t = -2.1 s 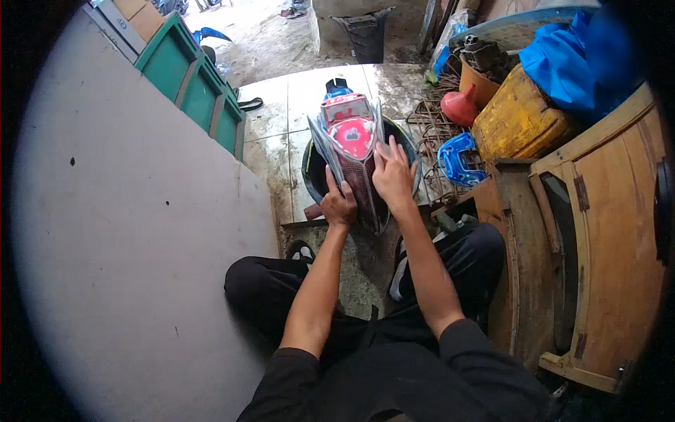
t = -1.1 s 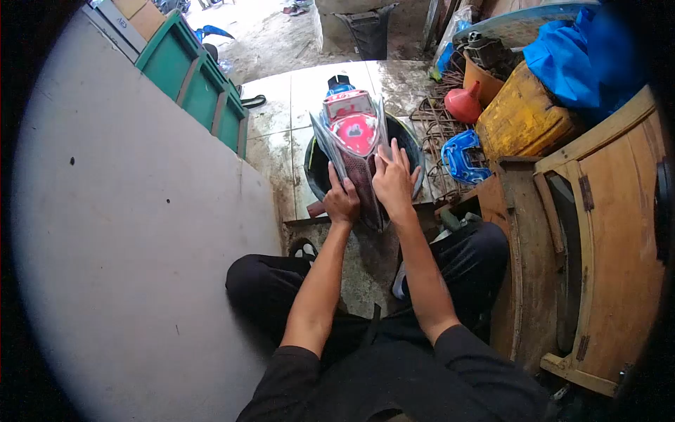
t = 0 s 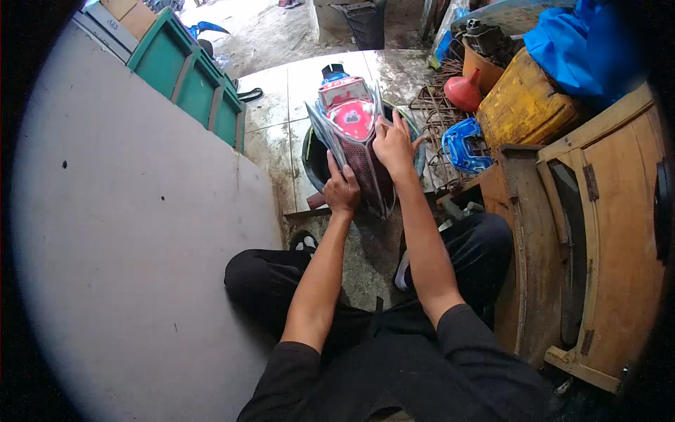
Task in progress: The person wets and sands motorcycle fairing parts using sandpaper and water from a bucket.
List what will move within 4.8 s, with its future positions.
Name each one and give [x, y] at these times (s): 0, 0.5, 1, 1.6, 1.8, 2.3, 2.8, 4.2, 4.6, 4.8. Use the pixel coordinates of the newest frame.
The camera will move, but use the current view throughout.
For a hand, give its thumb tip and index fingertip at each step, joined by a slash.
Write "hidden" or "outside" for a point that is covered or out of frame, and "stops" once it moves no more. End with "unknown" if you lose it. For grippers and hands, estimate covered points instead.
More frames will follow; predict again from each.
folded reddish-brown sandpaper: [385, 123] [386, 124] [386, 124] [387, 136] [387, 134] [386, 127] [386, 127] [386, 126] [384, 141] [383, 121]

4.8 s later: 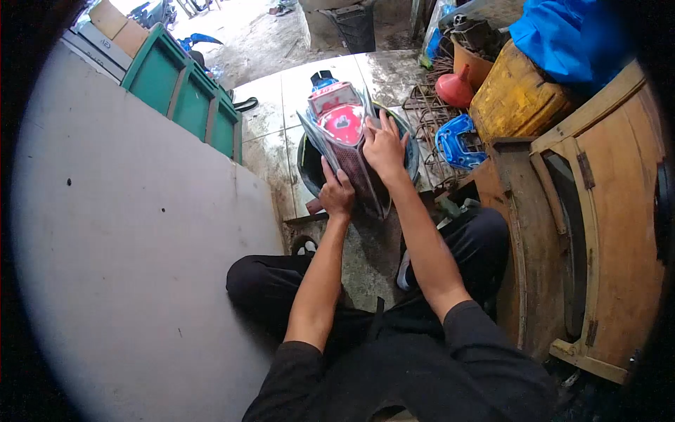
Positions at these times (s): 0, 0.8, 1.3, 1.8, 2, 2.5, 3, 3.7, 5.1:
red and blue motorcycle fairing: [344, 135] [342, 134] [343, 134] [344, 135] [343, 135] [343, 136] [341, 134] [343, 130] [397, 117]
folded reddish-brown sandpaper: [373, 123] [371, 132] [371, 130] [371, 128] [371, 132] [370, 128] [359, 117] [343, 160] [324, 145]
left hand: [340, 170]/[321, 158] [340, 170]/[321, 158] [341, 169]/[321, 158] [341, 169]/[321, 157] [340, 171]/[321, 159] [339, 171]/[320, 159] [337, 171]/[320, 159] [329, 164]/[323, 150] [304, 145]/[312, 148]
right hand: [365, 128]/[369, 121] [365, 138]/[368, 128] [361, 136]/[365, 124] [360, 136]/[364, 119] [362, 142]/[366, 125] [360, 139]/[363, 121] [350, 137]/[351, 120] [352, 166]/[345, 162] [441, 129]/[426, 122]

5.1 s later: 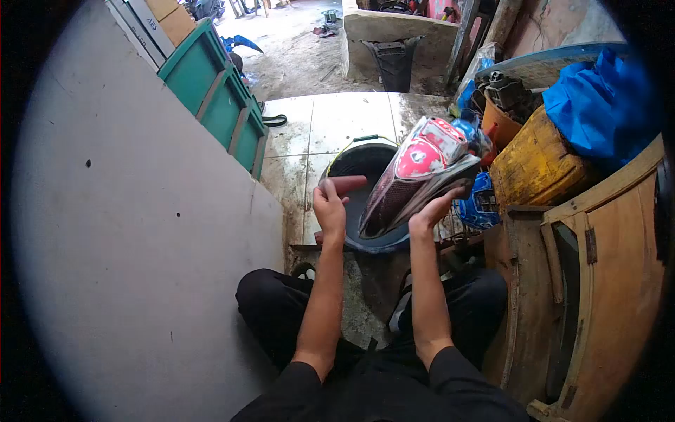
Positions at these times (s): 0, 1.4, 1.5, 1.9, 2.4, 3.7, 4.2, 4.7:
red and blue motorcycle fairing: [422, 169] [399, 171] [402, 170] [413, 171] stops
folded reddish-brown sandpaper: [347, 184] hidden hidden hidden [371, 166] [370, 164] [371, 173] [371, 182]
left hand: [328, 180]/[335, 184] [354, 189]/[350, 194] [354, 195]/[351, 200] [350, 210]/[349, 214] [373, 170]/[376, 167] [376, 170]/[381, 165] [345, 203]/[343, 204] [372, 183]/[377, 188]
right hand: [462, 188]/[449, 178] [373, 201]/[409, 191] [375, 201]/[404, 196] [384, 198]/[412, 197] [387, 190]/[413, 193] stops

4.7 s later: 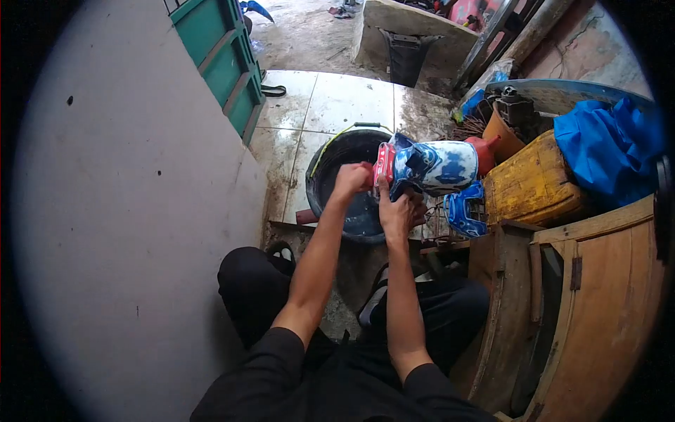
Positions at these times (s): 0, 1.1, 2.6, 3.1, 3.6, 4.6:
red and blue motorcycle fairing: [415, 166] [413, 166] [411, 166] [409, 169] [412, 167] [411, 151]
folded reddish-brown sandpaper: [367, 169] hidden [355, 191] [360, 178] [365, 164] [349, 145]
left hand: [368, 171]/[372, 176] [350, 190]/[350, 194] [351, 177]/[354, 184] [343, 186]/[338, 185] [361, 158]/[369, 156] [346, 146]/[348, 142]
right hand: [379, 181]/[408, 191] [379, 180]/[407, 189] [381, 180]/[411, 190] [380, 184]/[408, 193] [382, 183]/[408, 191] [454, 152]/[453, 130]

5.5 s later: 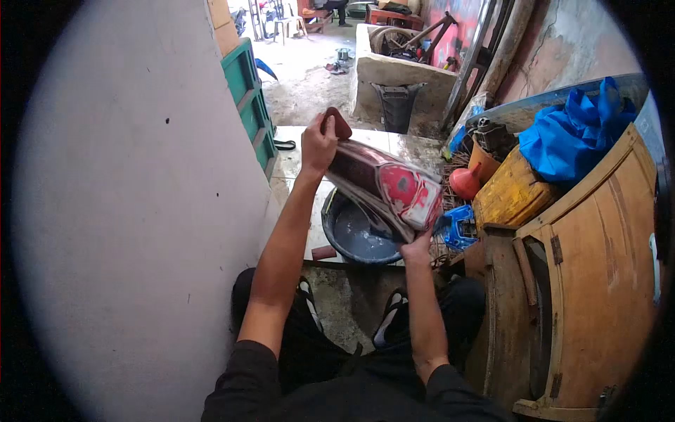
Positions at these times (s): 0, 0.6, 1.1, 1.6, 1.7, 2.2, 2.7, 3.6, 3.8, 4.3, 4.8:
red and blue motorcycle fairing: [390, 190] [385, 212] [382, 213] [377, 213] stops
folded reddish-brown sandpaper: [336, 122] [339, 195] [334, 202] [352, 204] [352, 205] [355, 214] [351, 222] [356, 211] [353, 203] [351, 204] [349, 217]
left hand: [332, 117]/[331, 115] [332, 190]/[335, 194] [334, 200]/[334, 202] [359, 210]/[356, 206] [358, 211]/[355, 207] [363, 219]/[357, 223] [357, 230]/[353, 221] [364, 217]/[359, 209] [360, 207]/[356, 201] [356, 208]/[354, 205] [361, 219]/[352, 220]
right hand: [437, 209]/[412, 196] [413, 242]/[399, 225] [401, 245]/[383, 244] [383, 200]/[400, 185] [376, 209]/[391, 192] [378, 219]/[395, 205] [382, 212]/[396, 204] stops

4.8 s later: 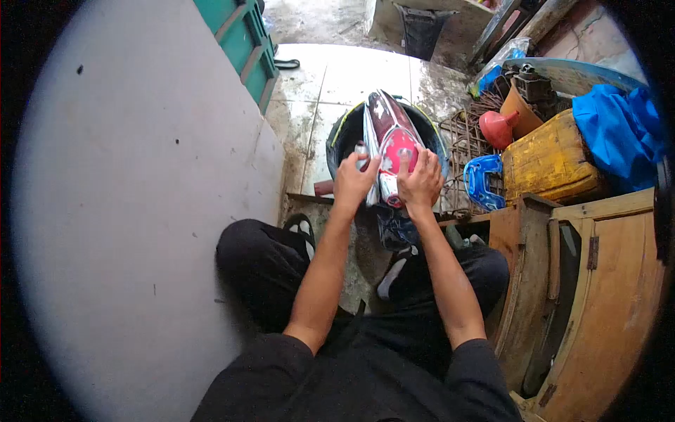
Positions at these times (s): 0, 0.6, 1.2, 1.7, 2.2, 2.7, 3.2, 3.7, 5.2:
folded reddish-brown sandpaper: [361, 154] [362, 149] [373, 152] [371, 147] [368, 147] [371, 145] [368, 139] [366, 129] [366, 127]
left hand: [377, 159]/[364, 158] [378, 155]/[366, 143] [386, 160]/[378, 143] [383, 156]/[374, 137] [380, 157]/[373, 140] [380, 150]/[373, 140] [378, 144]/[372, 134] [373, 130]/[369, 123] [374, 130]/[371, 127]

